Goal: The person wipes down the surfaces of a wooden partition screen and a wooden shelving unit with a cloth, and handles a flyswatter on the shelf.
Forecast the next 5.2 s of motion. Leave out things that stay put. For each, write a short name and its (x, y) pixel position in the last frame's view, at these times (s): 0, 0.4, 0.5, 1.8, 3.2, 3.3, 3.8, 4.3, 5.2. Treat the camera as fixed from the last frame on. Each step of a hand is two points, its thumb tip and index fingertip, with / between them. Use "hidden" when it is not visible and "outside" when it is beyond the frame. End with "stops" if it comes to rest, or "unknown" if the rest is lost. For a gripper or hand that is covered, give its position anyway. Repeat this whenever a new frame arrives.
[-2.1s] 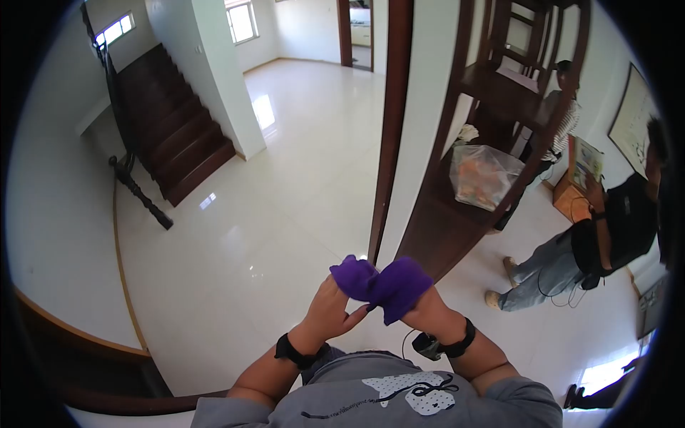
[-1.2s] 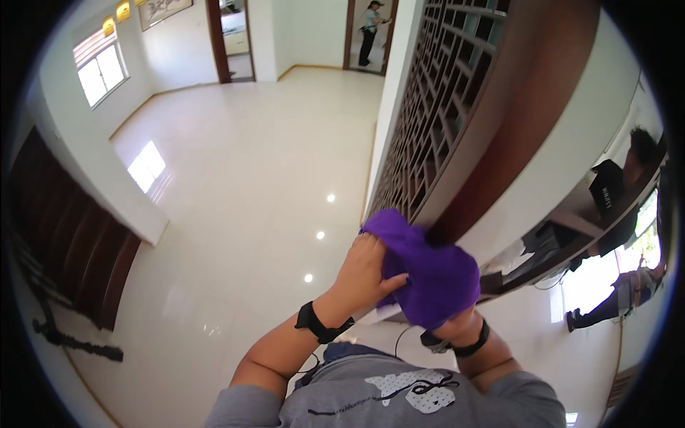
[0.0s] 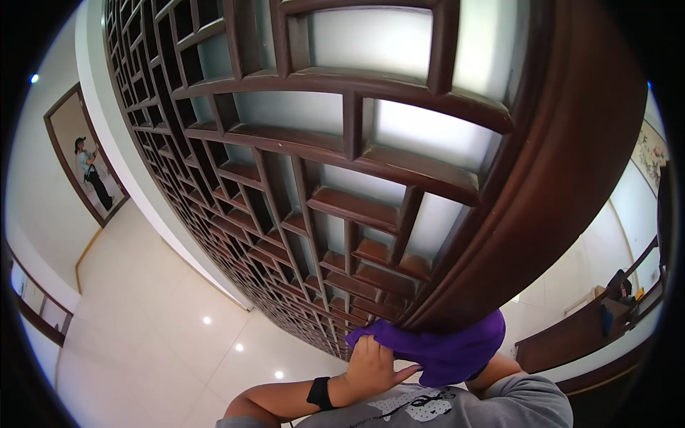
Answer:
purple cloth: (437, 348) (417, 333) (416, 330) (382, 281) (396, 308) (397, 310) (450, 308) (449, 303) (383, 303)
wooden lattice sliding partition screen: (342, 171) (315, 166) (312, 164) (310, 138) (288, 124) (281, 116) (340, 239) (367, 233) (231, 210)
left hand: (416, 366)/(392, 339) (396, 345)/(376, 325) (395, 343)/(376, 323) (371, 273)/(318, 212) (386, 321)/(380, 288) (394, 321)/(397, 294) (396, 321)/(400, 323) (399, 315)/(412, 315) (389, 312)/(373, 289)
right hand: (398, 349)/(384, 327) (385, 337)/(372, 319) (383, 336)/(369, 318) (412, 293)/(384, 280) (392, 307)/(396, 286) (399, 309)/(405, 297) (478, 318)/(473, 303) (480, 316)/(472, 295) (406, 299)/(387, 286)

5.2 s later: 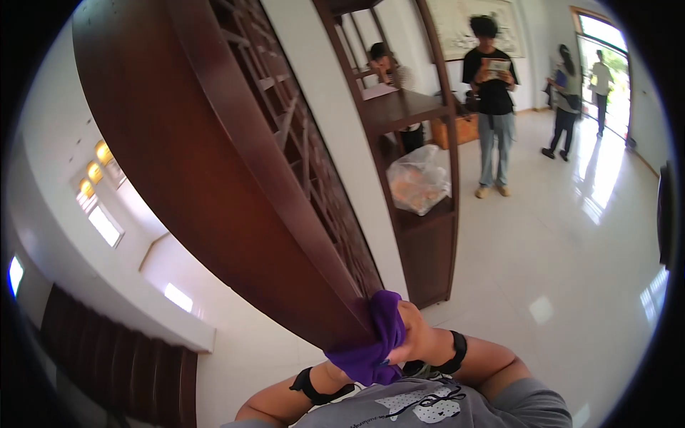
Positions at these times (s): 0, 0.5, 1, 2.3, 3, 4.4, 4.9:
purple cloth: (370, 349) (357, 339) (355, 313) (357, 297) (365, 304) (374, 326) (384, 319)
wooden lattice sliding partition screen: (278, 182) (282, 193) (292, 180) (307, 199) (301, 207) (290, 228) (268, 260)
left hand: (382, 365)/(388, 333) (375, 351)/(377, 315) (373, 316)/(382, 280) (360, 289)/(363, 275) (360, 298)/(356, 278) (362, 327)/(350, 303) (376, 348)/(357, 333)
right hand: (372, 362)/(376, 336) (366, 345)/(347, 313) (380, 330)/(355, 308) (376, 300)/(368, 287) (375, 281)/(364, 275) (383, 310)/(374, 300) (398, 301)/(383, 288)

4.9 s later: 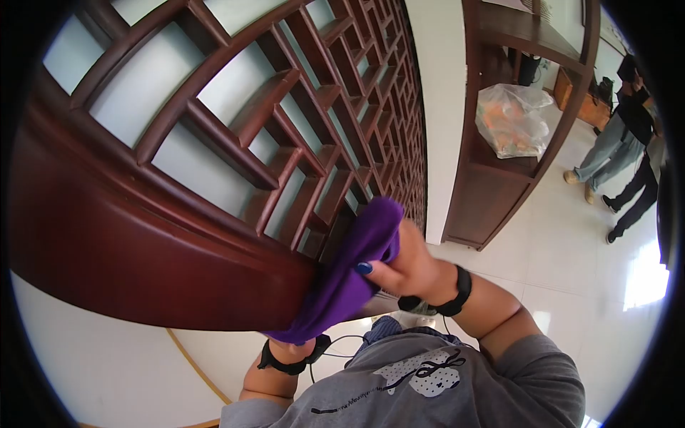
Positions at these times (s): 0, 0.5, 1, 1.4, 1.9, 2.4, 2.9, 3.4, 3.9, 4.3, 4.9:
purple cloth: (342, 276) (328, 277) (322, 277) (341, 252) (345, 249) (360, 250) (353, 249) (353, 253) (372, 233) (370, 255) (358, 240)
wooden lattice sliding partition screen: (262, 144) (243, 132) (231, 203) stops
left hand: (324, 295)/(317, 266) (315, 304)/(304, 276) (342, 287)/(315, 262) (358, 250)/(326, 243) (368, 236)/(317, 231) (392, 269)/(369, 250) (368, 239)/(357, 232) (364, 244)/(357, 241) (390, 263)/(378, 249) (338, 309)/(346, 290) (351, 276)/(334, 267)
right hand: (354, 277)/(355, 246) (338, 261)/(341, 231) (367, 231)/(347, 198) (383, 246)/(373, 218) (378, 230)/(354, 208) (384, 229)/(361, 210) (386, 232)/(360, 210) (383, 236)/(355, 219) (393, 215)/(370, 203) (382, 201)/(369, 185) (374, 210)/(353, 210)

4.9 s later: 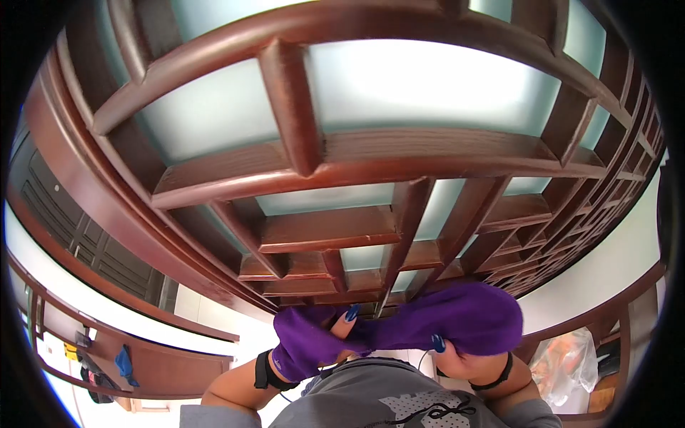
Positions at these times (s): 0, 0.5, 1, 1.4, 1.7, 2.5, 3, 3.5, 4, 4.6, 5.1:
purple cloth: (391, 327) (382, 328) (395, 315) (360, 318) (361, 335) (330, 323) (142, 180) (389, 294) (453, 293) (490, 291) (524, 269)
wooden lattice sliding partition screen: (359, 177) (359, 177) (359, 177) (359, 177) (359, 177) (359, 177) (359, 177) (566, 144) (572, 147) (595, 137) (626, 150)
left hand: (355, 329)/(356, 309) (337, 329)/(305, 297) (380, 319)/(351, 308) (295, 313)/(178, 315) (276, 294)/(266, 267) (322, 325)/(327, 297) (251, 287)/(212, 226) (394, 285)/(428, 265) (453, 293)/(481, 279) (487, 292)/(503, 286) (523, 279)/(541, 276)
right hand: (423, 339)/(415, 321) (430, 333)/(417, 304) (418, 331)/(425, 295) (424, 338)/(421, 310) (373, 379)/(351, 357) (296, 350)/(290, 329) (68, 190)/(53, 153) (348, 309)/(365, 294) (436, 305)/(453, 295) (493, 295)/(507, 290) (520, 269)/(530, 273)

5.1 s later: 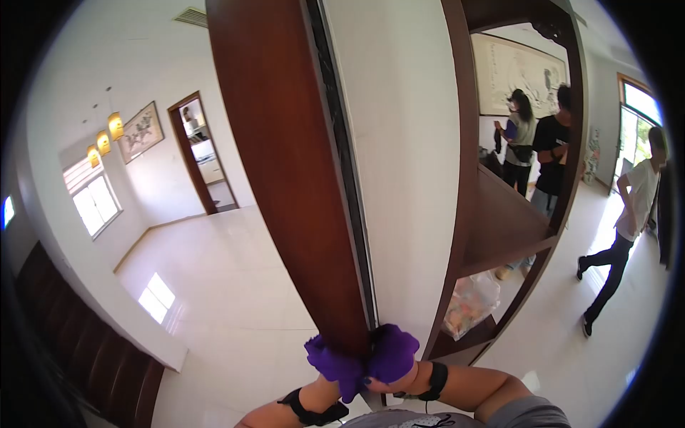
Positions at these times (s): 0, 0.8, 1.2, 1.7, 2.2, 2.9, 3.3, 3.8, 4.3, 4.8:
purple cloth: (359, 362) (347, 311) (324, 197) (352, 316) (348, 199) (340, 259) (344, 325) (333, 295) (333, 292) (337, 319)
wooden lattice sliding partition screen: (300, 187) (339, 264) stops
left hand: (366, 359)/(368, 334) (354, 314)/(366, 302) (333, 197)/(297, 108) (341, 333)/(357, 316) (340, 220)/(321, 114) (350, 276)/(306, 196) (345, 326)/(362, 314) (338, 297)/(349, 272) (335, 291)/(348, 265) (342, 320)/(357, 317)
right hand: (359, 377)/(366, 365) (342, 338)/(348, 323) (321, 310)/(321, 281) (341, 363)/(345, 340) (347, 342)/(347, 315) (337, 342)/(347, 325) (340, 350)/(346, 341) (327, 331)/(328, 304) (331, 327)/(326, 313) (336, 340)/(339, 325)

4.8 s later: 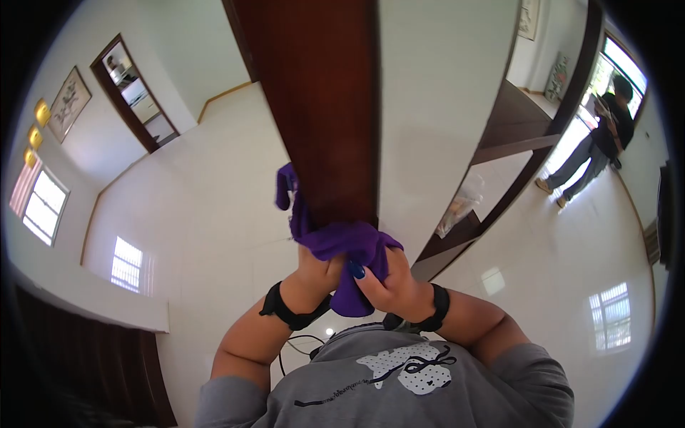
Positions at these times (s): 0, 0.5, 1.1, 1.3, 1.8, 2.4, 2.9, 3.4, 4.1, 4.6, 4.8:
purple cloth: (340, 244) (342, 265) (445, 298) (491, 276) (550, 176) (544, 146) (535, 163) (579, 176) (575, 189) (602, 126) (613, 83)
left hand: (346, 243)/(363, 235) (338, 270)/(349, 264) (426, 324)/(442, 296) (472, 293)/(483, 265) (533, 165)/(527, 125) (552, 158)/(546, 131) (535, 188)/(526, 163) (572, 212)/(567, 195) (569, 242)/(562, 251) (609, 141)/(593, 120) (612, 83)/(608, 53)
right hand: (348, 275)/(345, 251) (351, 284)/(360, 271) (449, 307)/(452, 281) (498, 287)/(502, 265) (556, 225)/(558, 193) (555, 160)/(544, 130) (548, 169)/(542, 154) (597, 178)/(594, 168) (587, 175)/(585, 170) (609, 136)/(608, 132) (622, 71)/(616, 67)

